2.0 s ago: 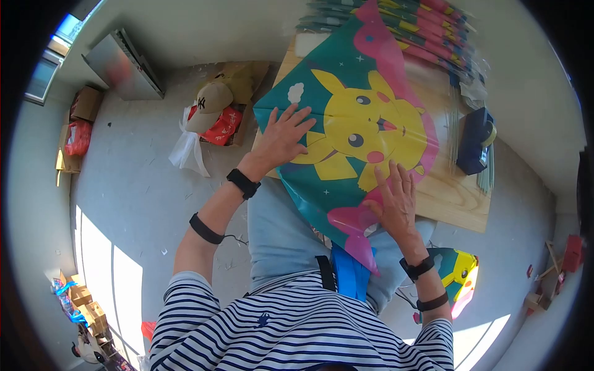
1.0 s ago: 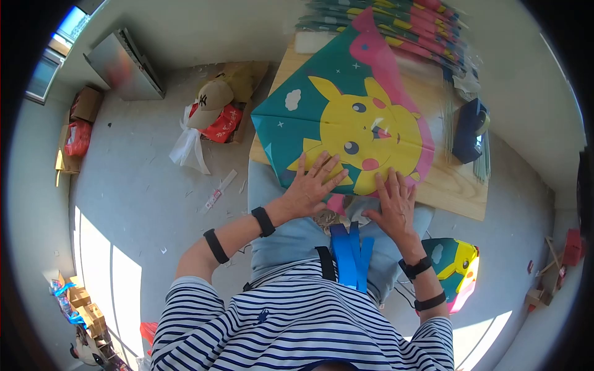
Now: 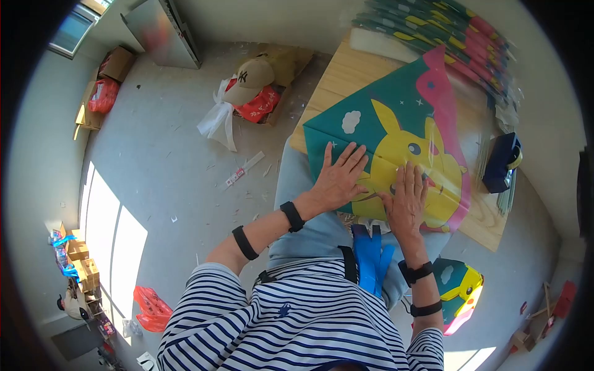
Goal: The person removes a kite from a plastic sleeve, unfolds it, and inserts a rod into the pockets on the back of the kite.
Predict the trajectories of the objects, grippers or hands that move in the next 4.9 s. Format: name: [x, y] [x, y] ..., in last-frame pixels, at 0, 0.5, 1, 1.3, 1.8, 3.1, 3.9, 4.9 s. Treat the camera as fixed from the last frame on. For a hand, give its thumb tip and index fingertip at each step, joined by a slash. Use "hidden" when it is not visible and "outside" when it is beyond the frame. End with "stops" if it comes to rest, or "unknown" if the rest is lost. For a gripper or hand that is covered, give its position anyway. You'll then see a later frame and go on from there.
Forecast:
left hand: [364, 191]/[365, 159] [356, 177]/[363, 155] [356, 172]/[362, 155] [355, 171]/[363, 155] [355, 174]/[359, 155] [280, 130]/[280, 120] [356, 169]/[363, 144] [356, 170]/[367, 145]
right hand: [383, 194]/[402, 167] [361, 181]/[377, 153] [377, 149]/[387, 129] [378, 146]/[387, 126] [364, 176]/[377, 149] [362, 177]/[377, 149] [373, 185]/[395, 162] [475, 210]/[484, 207]

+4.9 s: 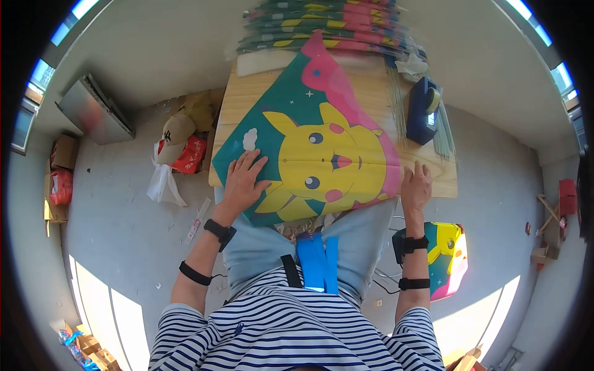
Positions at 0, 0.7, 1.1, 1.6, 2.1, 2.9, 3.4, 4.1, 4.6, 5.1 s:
thin pale kite rod: hidden hidden hidden hidden [407, 154] [286, 160] [288, 160] [296, 161] stops
left hand: [267, 184]/[266, 158] [263, 186]/[262, 166] [271, 188]/[270, 168] [270, 192]/[270, 174] [267, 189]/[267, 173] [275, 162]/[278, 157] [280, 162]/[281, 163] stops
right hand: [408, 168]/[417, 161] [423, 131]/[425, 131] [406, 120]/[408, 122] [412, 123]/[413, 124] [419, 205]/[418, 206] [350, 162]/[350, 162] [353, 163]/[354, 161] [375, 166]/[375, 165] stops

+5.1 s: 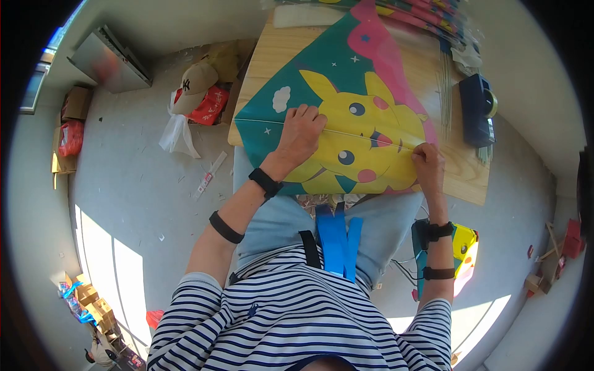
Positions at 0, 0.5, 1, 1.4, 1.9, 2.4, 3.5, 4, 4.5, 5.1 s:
thin pale kite rod: [335, 131] [330, 129] [334, 129] [335, 129] [335, 129] [319, 129] [339, 128] [360, 132] stops
left hand: [316, 128]/[319, 127] [311, 126]/[312, 124] [317, 126]/[317, 126] [317, 126]/[317, 126] [317, 126]/[317, 126] [283, 122]/[284, 121] [270, 123]/[271, 123] [273, 135]/[274, 133] unknown
right hand: [417, 156]/[418, 153] [364, 134]/[364, 133] [360, 138]/[358, 133] [362, 136]/[360, 132] [358, 133]/[359, 132] [358, 132]/[359, 131] [370, 130]/[371, 129] [453, 115]/[455, 116] [460, 120]/[459, 120] [445, 107]/[445, 108]

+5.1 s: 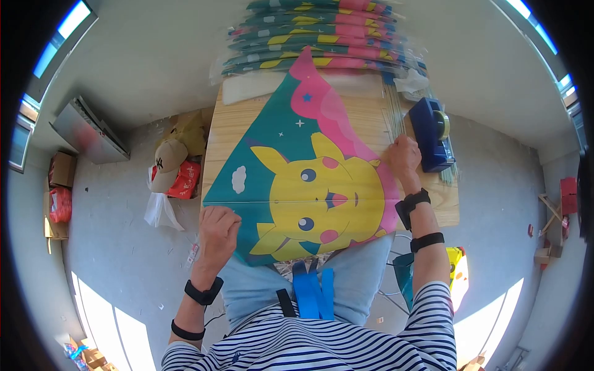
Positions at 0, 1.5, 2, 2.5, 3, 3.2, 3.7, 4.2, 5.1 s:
thin pale kite rod: [396, 121] [373, 186] [357, 202] [349, 202] [340, 211] [334, 210] [377, 197] [423, 178] [431, 162]
strip of clear tape: hidden hidden hidden hidden hidden hidden hidden [445, 149] [456, 180]
right hand: [396, 144]/[397, 145] [392, 277]/[391, 279] [386, 288]/[386, 288] [384, 288]/[384, 288] [442, 181]/[462, 171] [431, 163]/[450, 154] [430, 182]/[434, 175] [447, 154]/[446, 156] [465, 213]/[461, 213]

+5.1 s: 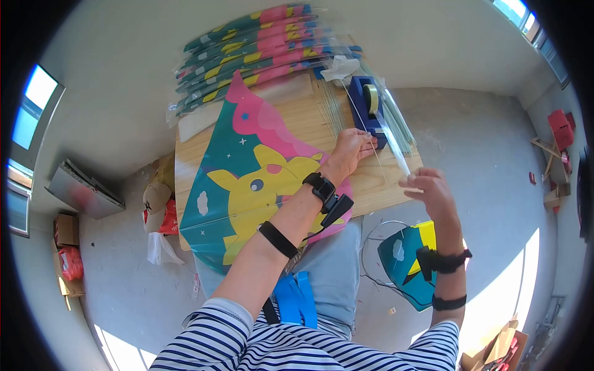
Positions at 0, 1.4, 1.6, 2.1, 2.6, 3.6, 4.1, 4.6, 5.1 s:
thin pale kite rod: [368, 137] [400, 220] [401, 216] [382, 180] [393, 210] [404, 242] [405, 246] [402, 237] [395, 213]
strip of clear tape: [394, 146] [402, 227] [403, 218] [408, 209] [409, 226] [407, 237] [406, 247] [408, 238] [410, 228]
left hand: [370, 135]/[371, 135] [397, 194]/[398, 196] [397, 195]/[397, 197] [374, 139]/[375, 135] [384, 179]/[387, 179] [399, 218]/[400, 220] [399, 217]/[402, 216] [401, 217]/[401, 218] [392, 189]/[392, 187]
right hand: [414, 176]/[412, 178] [415, 308]/[415, 306] [415, 308]/[414, 305] [422, 310]/[420, 308] [420, 328]/[421, 326] [416, 328]/[417, 324] [415, 328]/[416, 325] unknown

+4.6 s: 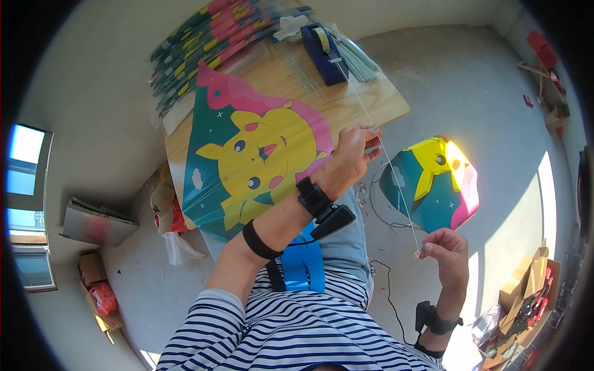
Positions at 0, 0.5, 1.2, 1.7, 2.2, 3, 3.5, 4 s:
thin pale kite rod: [383, 148] [370, 128] [353, 117] [375, 143] [381, 152] [315, 80] hidden hidden
strip of clear tape: [386, 143] [384, 134] [377, 128] [380, 136] [384, 143] [377, 126] [373, 128] [371, 131]
left hand: [375, 128]/[376, 129] [358, 106]/[358, 104] [342, 94]/[342, 93] [364, 129]/[364, 130] [376, 135]/[376, 137] [303, 63]/[301, 66] [339, 66]/[339, 69] [337, 66]/[336, 67]

